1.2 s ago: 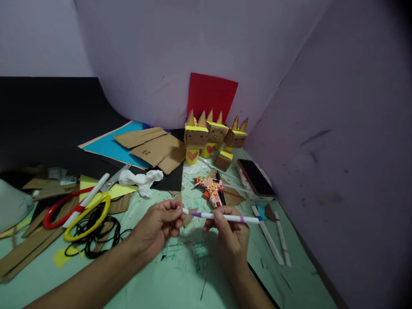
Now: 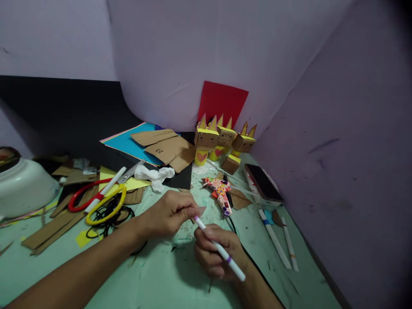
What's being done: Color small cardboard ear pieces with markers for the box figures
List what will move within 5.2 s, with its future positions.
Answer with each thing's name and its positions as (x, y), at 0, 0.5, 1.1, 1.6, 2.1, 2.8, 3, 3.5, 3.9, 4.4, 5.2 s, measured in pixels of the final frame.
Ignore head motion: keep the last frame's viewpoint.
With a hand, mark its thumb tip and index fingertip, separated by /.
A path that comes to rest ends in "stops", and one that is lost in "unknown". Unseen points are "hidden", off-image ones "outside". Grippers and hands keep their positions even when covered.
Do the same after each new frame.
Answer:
white marker with purple tip: (220, 249) (212, 239) (229, 209) (243, 214) (263, 204) (235, 236) (231, 235) (234, 231) (233, 231) (239, 225) (245, 220)
small white marker cap: hidden (182, 190) (171, 188) stops
left hand: (197, 209)/(193, 217) (176, 189)/(181, 192) (205, 216)/(198, 219) (203, 214)/(200, 223) (205, 218)/(201, 222) (202, 223)/(204, 225) (202, 222)/(204, 224) (201, 224)/(202, 227) (201, 223)/(201, 228) (203, 222)/(203, 226) (203, 219)/(201, 223)
right hand: (210, 232)/(217, 251) (210, 226)/(206, 237) (211, 216)/(221, 208) (241, 198)/(232, 211) (253, 210)/(242, 194) (213, 224)/(214, 228) (212, 224)/(213, 229) (214, 219)/(215, 224) (215, 218)/(215, 223) (221, 213)/(221, 216) (228, 208)/(228, 210)

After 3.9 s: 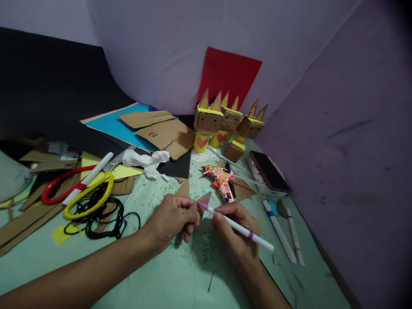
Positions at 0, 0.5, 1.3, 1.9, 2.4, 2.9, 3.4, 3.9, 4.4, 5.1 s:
white marker with purple tip: (236, 227) (244, 220) (251, 215) (247, 213) (247, 214) (246, 217) (250, 217) (245, 217) stops
left hand: (200, 218)/(200, 223) (202, 216)/(201, 221) (202, 213)/(199, 217) (201, 214)/(201, 214) (201, 214)/(202, 215) (201, 214)/(200, 214) (201, 213)/(201, 212) (201, 214)/(200, 214) stops
right hand: (215, 211)/(215, 216) (223, 205)/(222, 209) (231, 201)/(231, 202) (228, 202)/(225, 203) (228, 204)/(226, 206) (226, 207)/(225, 210) (231, 206)/(228, 208) (225, 208)/(223, 212) stops

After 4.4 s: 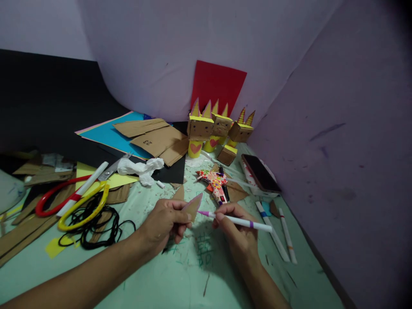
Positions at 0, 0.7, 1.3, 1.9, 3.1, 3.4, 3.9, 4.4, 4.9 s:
right hand: (217, 212)/(215, 217) (215, 212)/(214, 217) (217, 209)/(214, 210) (215, 209)/(212, 214) (215, 210)/(211, 215) (219, 211)/(214, 218) (215, 211)/(212, 218) (213, 215)/(211, 225) (215, 212)/(211, 217)

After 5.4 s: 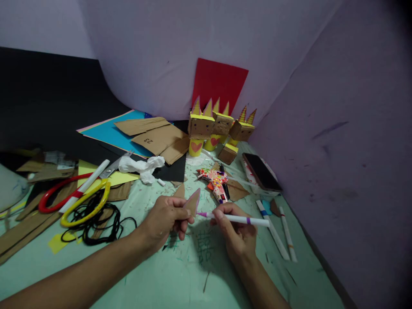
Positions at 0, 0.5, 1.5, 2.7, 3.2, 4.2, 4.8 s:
white marker with purple tip: (234, 219) (240, 216) (240, 213) (244, 210) (246, 212) (236, 215) (250, 213)
triangular cardboard ear piece: (192, 203) (194, 204) (195, 207) (197, 210) stops
left hand: (196, 213)/(194, 217) (194, 214)/(194, 219) (195, 217)/(195, 221) (195, 221)/(194, 222) stops
right hand: (217, 210)/(213, 217) (222, 208)/(218, 215) (224, 204)/(221, 209) (230, 201)/(226, 205) (229, 201)/(226, 203) (218, 207)/(214, 210) (231, 199)/(228, 196)

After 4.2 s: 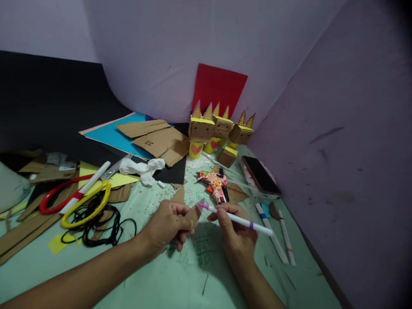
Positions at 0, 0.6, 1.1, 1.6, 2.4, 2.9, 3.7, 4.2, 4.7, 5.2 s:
white marker with purple tip: (236, 218) (249, 216) (235, 212) (238, 217) (228, 217) (227, 217) (245, 209) (240, 212) (235, 216) (234, 216)
triangular cardboard ear piece: (195, 214) (196, 213) (202, 211) (199, 204) (199, 204) (199, 203) (196, 200) stops
left hand: (197, 224)/(197, 225) (196, 225)/(197, 225) (204, 220)/(200, 226) (198, 213)/(194, 224) (198, 214)/(194, 223) (197, 213)/(193, 224) (195, 206)/(192, 222) (199, 207)/(191, 220) stops
right hand: (217, 209)/(214, 213) (231, 202)/(228, 199) (213, 203)/(220, 197) (222, 211)/(216, 208) (212, 212)/(209, 214) (211, 212)/(208, 214) (233, 201)/(227, 202) (224, 206)/(223, 202) (221, 211)/(216, 216) (219, 211)/(215, 213)

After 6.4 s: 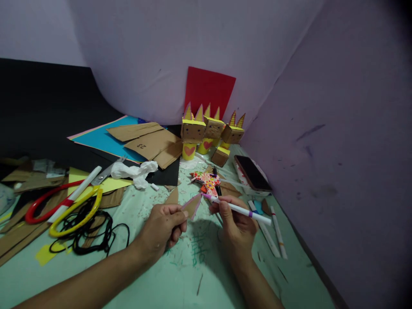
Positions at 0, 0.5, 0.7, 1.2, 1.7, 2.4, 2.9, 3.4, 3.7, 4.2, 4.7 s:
white marker with purple tip: (237, 209) (239, 208) (236, 208) (236, 210) (233, 211) (234, 209) (229, 213) (239, 212) (234, 212) (230, 214) (221, 220)
right hand: (221, 202)/(219, 199) (225, 200)/(223, 200) (222, 201)/(218, 203) (222, 203)/(218, 206) (219, 207)/(215, 206) (220, 203)/(217, 202) (214, 208)/(211, 207) (222, 203)/(222, 200) (219, 206)/(218, 203) (215, 208)/(213, 206) (206, 215)/(201, 220)

